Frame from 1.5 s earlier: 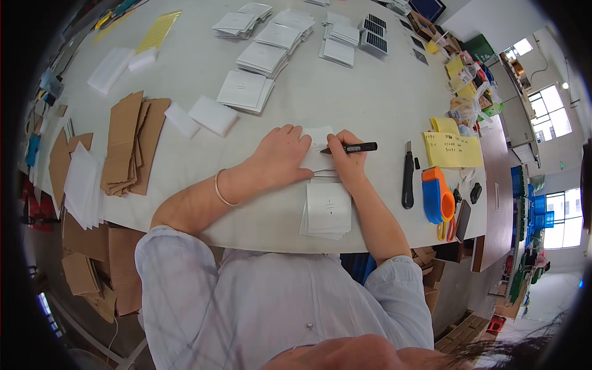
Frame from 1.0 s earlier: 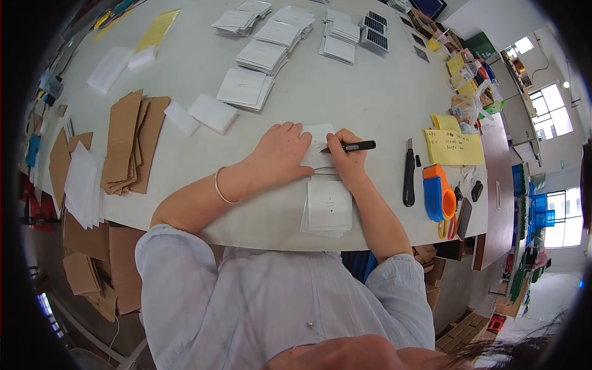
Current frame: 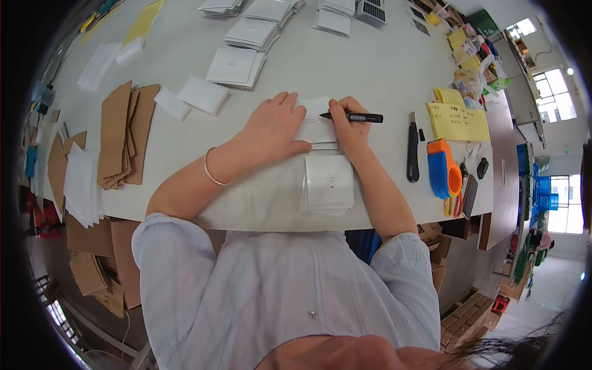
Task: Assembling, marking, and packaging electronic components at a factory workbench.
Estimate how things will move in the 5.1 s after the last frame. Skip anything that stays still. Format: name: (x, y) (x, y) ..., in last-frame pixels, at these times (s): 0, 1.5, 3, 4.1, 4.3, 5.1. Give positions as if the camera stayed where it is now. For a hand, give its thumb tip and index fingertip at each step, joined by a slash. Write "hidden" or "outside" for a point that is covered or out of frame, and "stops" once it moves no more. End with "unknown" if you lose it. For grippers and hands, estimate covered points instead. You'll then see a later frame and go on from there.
small white square panel: hidden hidden (314, 120) (332, 175) stops
left hand: (306, 140)/(296, 116) (304, 148)/(296, 119) (302, 148)/(293, 120) (311, 202)/(310, 171) (312, 155)/(300, 126) (306, 144)/(296, 121)
right hand: (330, 102)/(335, 115) (322, 112)/(331, 124) (324, 109)/(331, 121) (340, 97)/(342, 111) (325, 100)/(330, 111) (322, 110)/(330, 121)

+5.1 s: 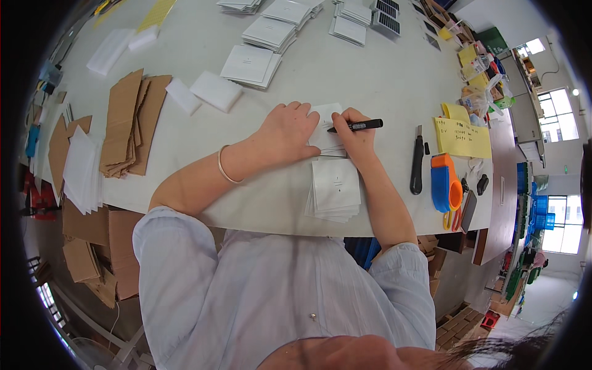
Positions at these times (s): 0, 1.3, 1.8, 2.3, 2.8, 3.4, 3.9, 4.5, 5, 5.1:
black marker pen: (357, 126) (357, 127) (357, 126) (383, 122) (354, 121) (359, 125) (357, 127) (381, 121) (356, 121) (354, 121)
small white square panel: (325, 127) (325, 127) (325, 127) (335, 144) (338, 187) (338, 187) (338, 187) (338, 187) hidden hidden
small white square panel: hidden hidden hidden hidden (324, 128) (324, 128) (324, 128) (332, 139) (335, 184) (335, 184)
left hand: (314, 149)/(307, 125) (311, 151)/(306, 126) (311, 152)/(307, 125) (317, 166)/(314, 138) (314, 152)/(309, 124) (312, 153)/(307, 125) (313, 152)/(307, 125) (318, 165)/(313, 135) (317, 152)/(311, 123) (316, 154)/(311, 124)
right hand: (333, 116)/(340, 128) (333, 117)/(341, 129) (334, 117)/(341, 129) (370, 103)/(368, 117) (331, 110)/(337, 121) (334, 114)/(340, 125) (332, 118)/(339, 129) (369, 104)/(366, 115) (333, 111)/(339, 121) (332, 111)/(338, 121)

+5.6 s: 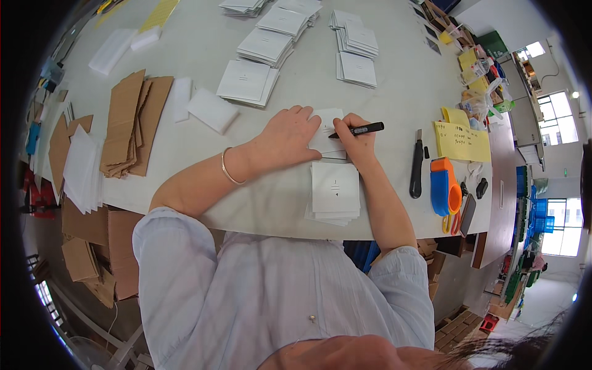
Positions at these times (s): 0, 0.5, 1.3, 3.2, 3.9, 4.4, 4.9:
black marker pen: (358, 130) (361, 130) (367, 124) (357, 128) (378, 123) (361, 124) (355, 123)
small white square panel: hidden hidden (324, 125) (324, 125) (342, 189) stops
left hand: (314, 156)/(308, 128) (313, 156)/(308, 128) (323, 178)/(321, 152) (315, 151)/(316, 122) (328, 207)/(331, 172) (314, 153)/(318, 121) (317, 153)/(319, 123)
right hand: (334, 121)/(341, 133) (338, 121)/(344, 133) (348, 110)/(351, 122) (335, 121)/(341, 131) (366, 106)/(364, 119) (341, 112)/(345, 122) (333, 114)/(337, 121)

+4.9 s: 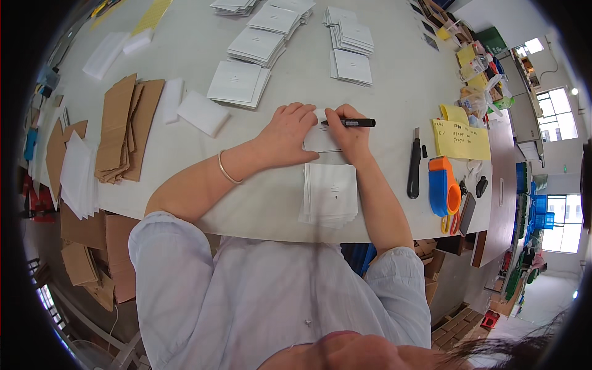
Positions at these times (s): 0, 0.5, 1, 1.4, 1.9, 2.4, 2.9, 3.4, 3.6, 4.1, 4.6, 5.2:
black marker pen: (350, 122) (353, 127) (354, 126) (375, 119) (350, 122) (355, 125) (354, 126) (380, 122) (375, 119) (348, 123) (351, 124) (356, 122)
small white square panel: (319, 131) (319, 131) (319, 131) (333, 171) (335, 189) (335, 189) (335, 189) (335, 189) hidden hidden hidden hidden
small white square panel: hidden hidden hidden (319, 128) (319, 128) (319, 128) (319, 128) (326, 129) (340, 185) (338, 191) stops
left hand: (312, 153)/(313, 123) (312, 152)/(311, 122) (311, 152)/(312, 123) (319, 187)/(320, 154) (310, 153)/(310, 124) (310, 151)/(309, 123) (309, 151)/(308, 124) (314, 150)/(309, 122) (323, 198)/(322, 165) (307, 150)/(304, 125) stops
right hand: (327, 114)/(332, 121) (330, 118)/(337, 130) (330, 118)/(337, 130) (363, 102)/(361, 115) (327, 113)/(333, 121) (331, 116)/(338, 127) (330, 117)/(337, 128) (367, 103)/(365, 117) (362, 102)/(360, 115) (324, 113)/(330, 122) (325, 115)/(331, 124) unknown

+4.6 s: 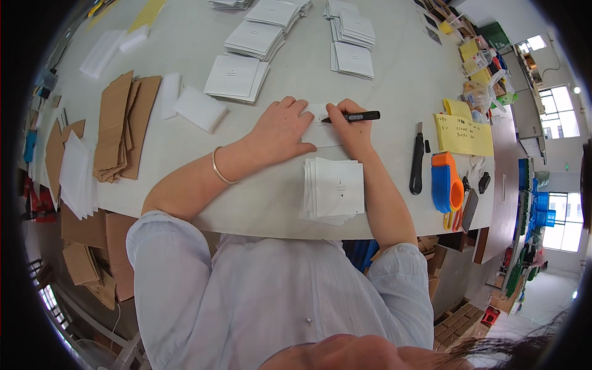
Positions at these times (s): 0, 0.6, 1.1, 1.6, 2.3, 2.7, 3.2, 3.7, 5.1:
black marker pen: (352, 117) (358, 116) (362, 114) (364, 118) (382, 132) stops
small white square panel: (317, 125) (317, 125) (317, 125) (319, 123) (338, 178) (338, 176) (338, 182) (338, 182) hidden
left hand: (310, 146)/(307, 120) (309, 146)/(304, 122) (303, 145)/(304, 116) (303, 144)/(304, 115) (316, 197)/(323, 162) (313, 197)/(328, 161) (313, 200)/(326, 163) (316, 205)/(325, 171) (321, 241)/(351, 200)

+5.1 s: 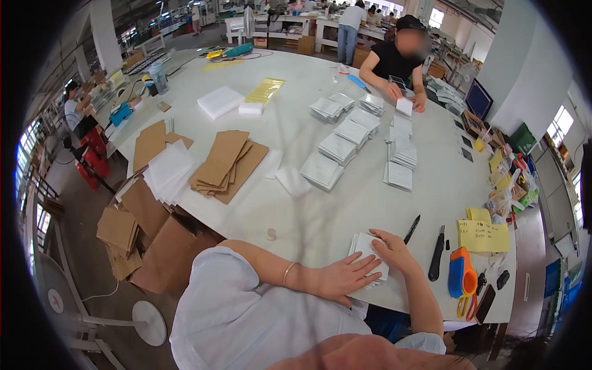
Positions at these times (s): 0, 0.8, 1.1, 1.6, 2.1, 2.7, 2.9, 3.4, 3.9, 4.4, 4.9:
stack of small white-backed solar panels: (369, 259) (359, 274) (371, 270) (377, 248) (369, 246) (354, 247) (359, 251) stops
left hand: (347, 304)/(379, 272) (341, 290)/(370, 274) (360, 282)/(374, 262) (368, 254)/(381, 225) (362, 258)/(362, 213) (362, 240)/(370, 223) (370, 244)/(377, 227) (369, 241)/(373, 223) (371, 246)/(375, 224) stops
right hand: (375, 241)/(372, 234) (372, 260)/(371, 246) (393, 257)/(384, 247) (394, 252)/(394, 238) (392, 254)/(388, 236) (356, 260)/(364, 235) (366, 256)/(370, 234) (366, 238)/(371, 218) (367, 231)/(369, 221) stops

